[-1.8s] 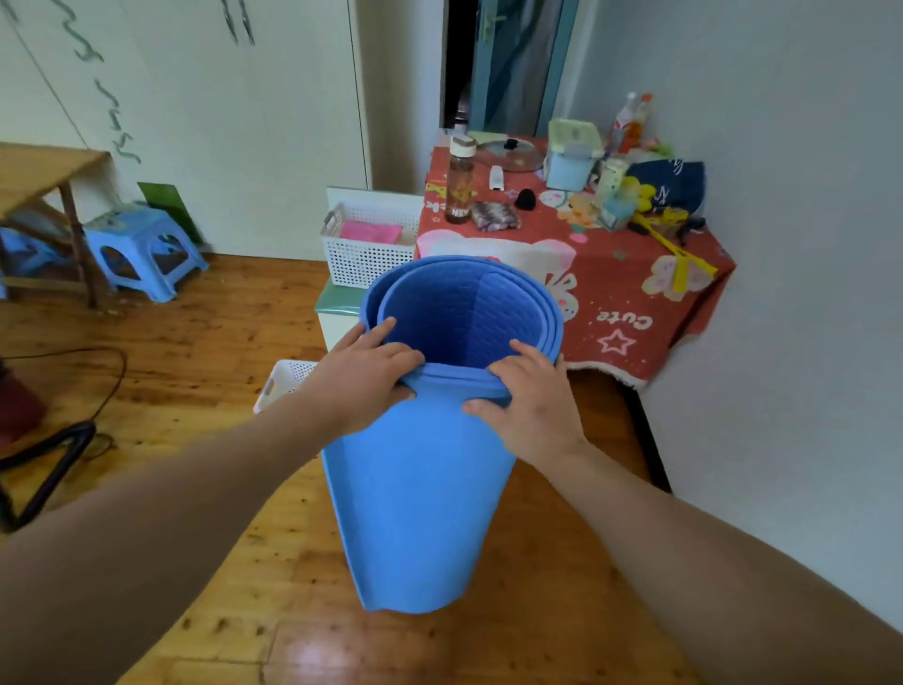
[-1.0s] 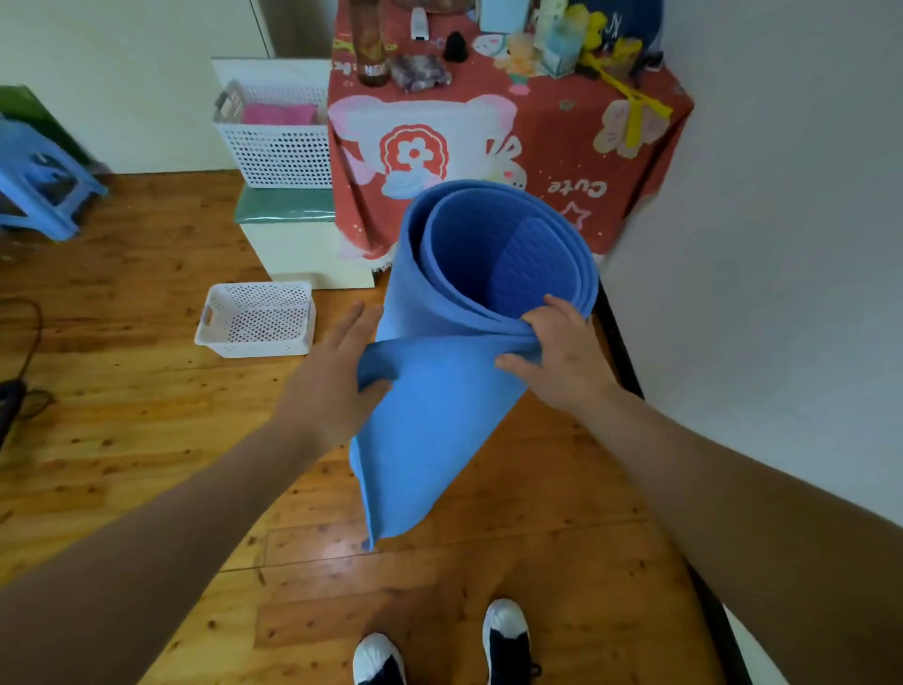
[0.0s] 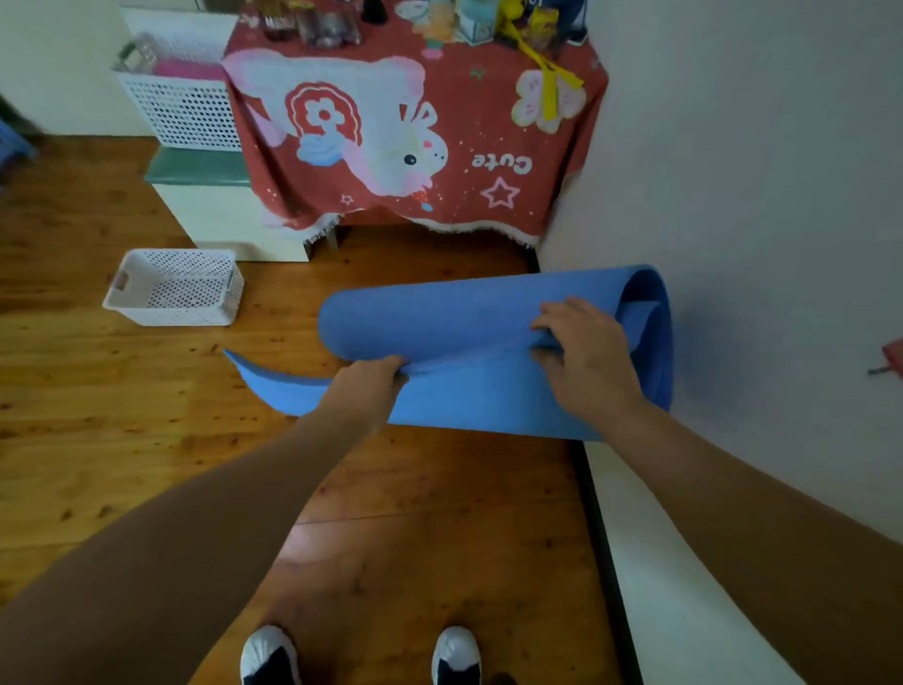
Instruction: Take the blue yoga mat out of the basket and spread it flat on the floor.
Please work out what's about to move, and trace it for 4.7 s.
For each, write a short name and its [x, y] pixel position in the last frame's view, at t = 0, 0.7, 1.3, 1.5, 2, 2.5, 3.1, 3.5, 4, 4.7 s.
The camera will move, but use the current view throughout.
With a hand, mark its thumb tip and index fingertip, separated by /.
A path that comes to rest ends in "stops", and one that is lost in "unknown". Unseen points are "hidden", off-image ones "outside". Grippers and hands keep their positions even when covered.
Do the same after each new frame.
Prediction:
blue yoga mat: [487, 353] [489, 383] [360, 542] [362, 584] outside outside [445, 596] stops
left hand: [402, 370]/[405, 363] [322, 429]/[333, 411] [287, 567]/[293, 551] [181, 618]/[227, 566] outside outside outside outside outside outside
right hand: [538, 353]/[536, 325] [570, 438]/[554, 439] [503, 580]/[484, 558] [536, 638]/[509, 601] outside outside outside outside outside outside

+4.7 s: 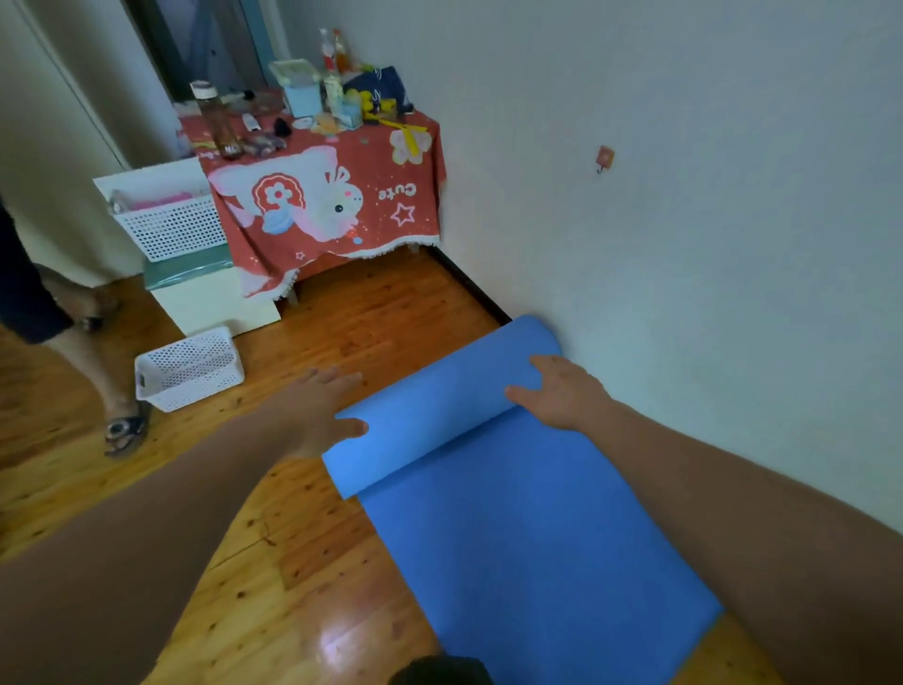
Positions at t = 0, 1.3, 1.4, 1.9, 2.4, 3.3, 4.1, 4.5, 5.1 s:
blue yoga mat: [494, 473] [494, 473] [494, 473] [494, 473] [498, 488] [453, 430] [424, 396] [406, 382] [375, 359]
left hand: [368, 420]/[361, 365] [352, 286]/[383, 269] [357, 297]/[386, 282] [392, 363]/[412, 349] [397, 402]/[418, 383] [357, 371]/[373, 354] [330, 347]/[343, 339] [326, 336]/[338, 322] [317, 312]/[332, 307]
right hand: [505, 387]/[533, 353] [384, 334]/[430, 340] [385, 345]/[429, 353] [406, 386]/[435, 398] [413, 412]/[433, 428] [368, 378]/[392, 372] [348, 362]/[369, 363] [339, 335]/[353, 328] [330, 322]/[343, 311]

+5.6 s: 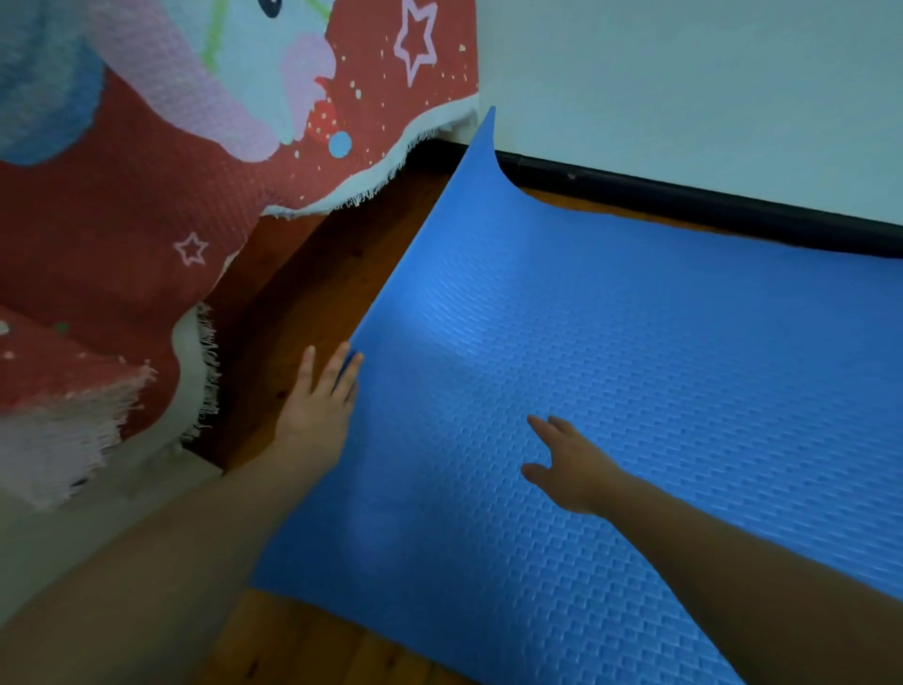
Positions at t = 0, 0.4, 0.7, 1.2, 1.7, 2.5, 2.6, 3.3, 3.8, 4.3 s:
blue yoga mat: [621, 417] [596, 410] [624, 415] stops
left hand: [344, 423]/[359, 368] [354, 486]/[335, 415] [387, 485]/[366, 416] [406, 493]/[386, 424] [435, 484]/[413, 417] [437, 470]/[418, 402] [437, 470]/[422, 403] [407, 468]/[388, 404] [426, 485]/[406, 418] [443, 491]/[420, 425]
right hand: [521, 465]/[531, 410] [553, 511]/[572, 446] [592, 552]/[617, 474] [616, 583]/[632, 497] [649, 579]/[666, 494] [653, 566]/[665, 481] [656, 566]/[664, 482] [664, 593]/[679, 506] [687, 604]/[711, 525] [658, 570]/[698, 512]

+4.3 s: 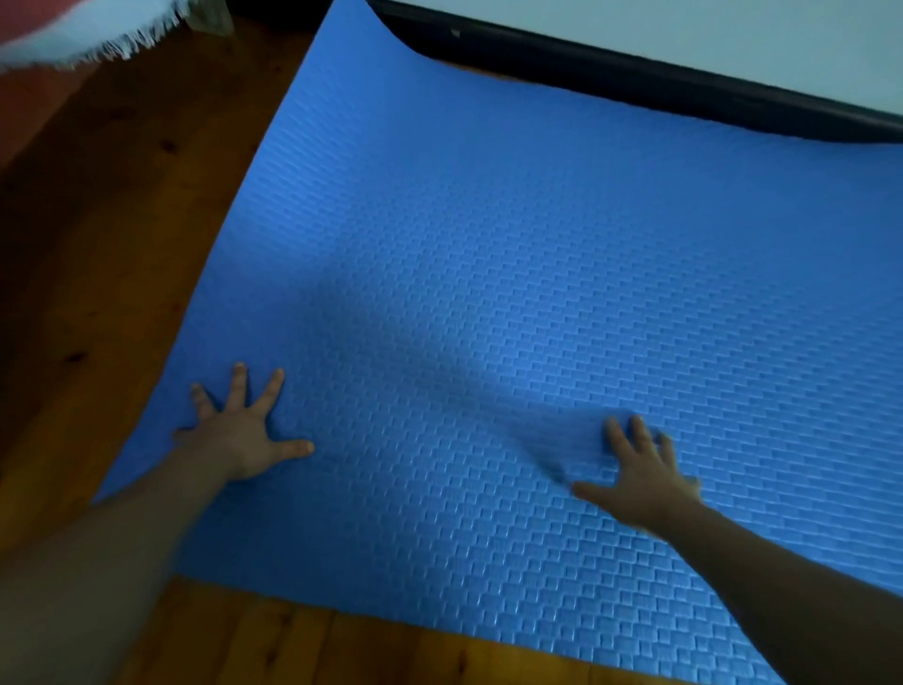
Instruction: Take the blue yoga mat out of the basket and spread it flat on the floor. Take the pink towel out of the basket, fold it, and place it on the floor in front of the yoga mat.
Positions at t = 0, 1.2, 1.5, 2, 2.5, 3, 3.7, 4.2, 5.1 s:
left hand: [318, 449]/[282, 371] [356, 440]/[318, 365] [368, 429]/[332, 359] unknown
right hand: [566, 488]/[604, 419] [536, 480]/[562, 397] [543, 435]/[575, 373] unknown

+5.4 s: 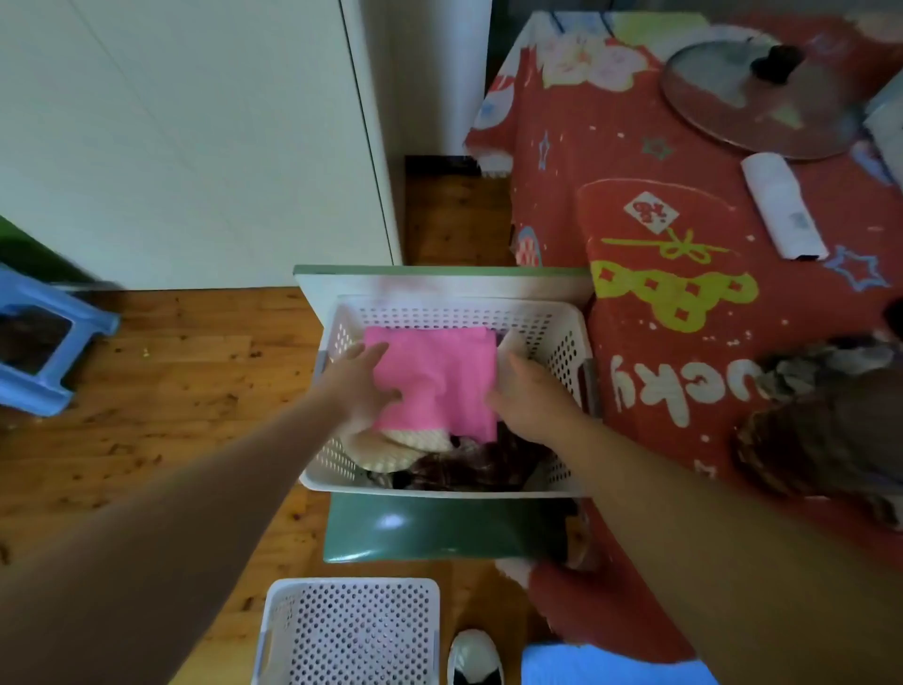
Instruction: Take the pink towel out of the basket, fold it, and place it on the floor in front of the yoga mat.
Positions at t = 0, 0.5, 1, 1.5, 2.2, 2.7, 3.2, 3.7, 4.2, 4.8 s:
pink towel: [432, 381] [431, 380] [434, 381] [440, 378] hidden hidden hidden hidden outside outside
left hand: [402, 390]/[385, 335] [392, 382]/[374, 361] [368, 375]/[382, 341] [350, 363]/[371, 315] outside unknown
right hand: [486, 390]/[489, 356] [471, 389]/[488, 368] [487, 380]/[494, 341] [515, 374]/[526, 324] unknown

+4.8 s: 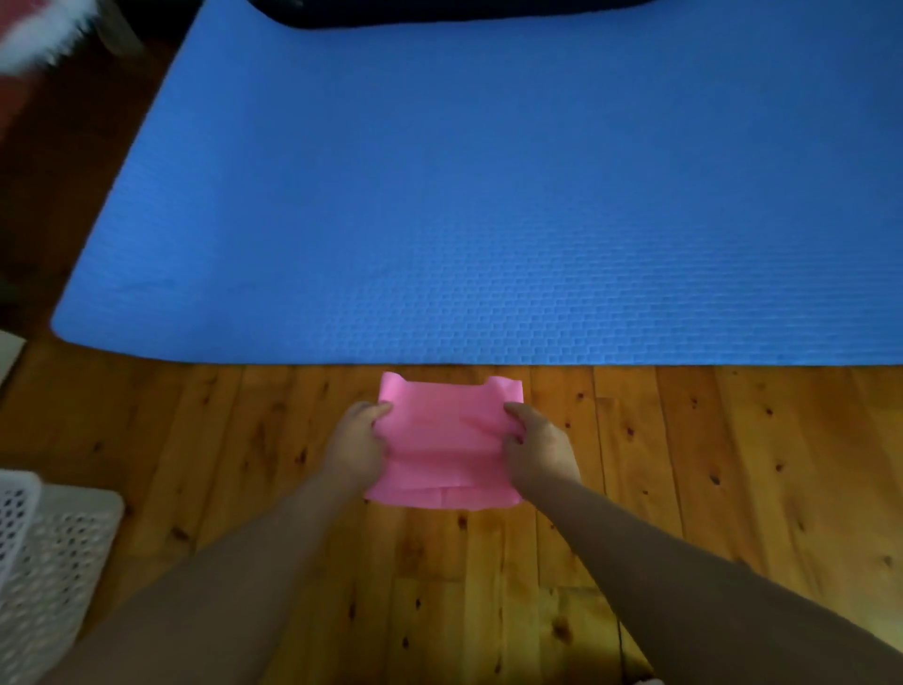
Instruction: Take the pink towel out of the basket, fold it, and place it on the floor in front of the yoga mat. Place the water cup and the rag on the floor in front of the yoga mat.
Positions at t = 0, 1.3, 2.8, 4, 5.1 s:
pink towel: [446, 442] [423, 436] hidden hidden hidden
left hand: [371, 443]/[385, 412] [387, 456]/[372, 392] unknown
right hand: [517, 430]/[508, 398] [470, 446]/[490, 383] unknown

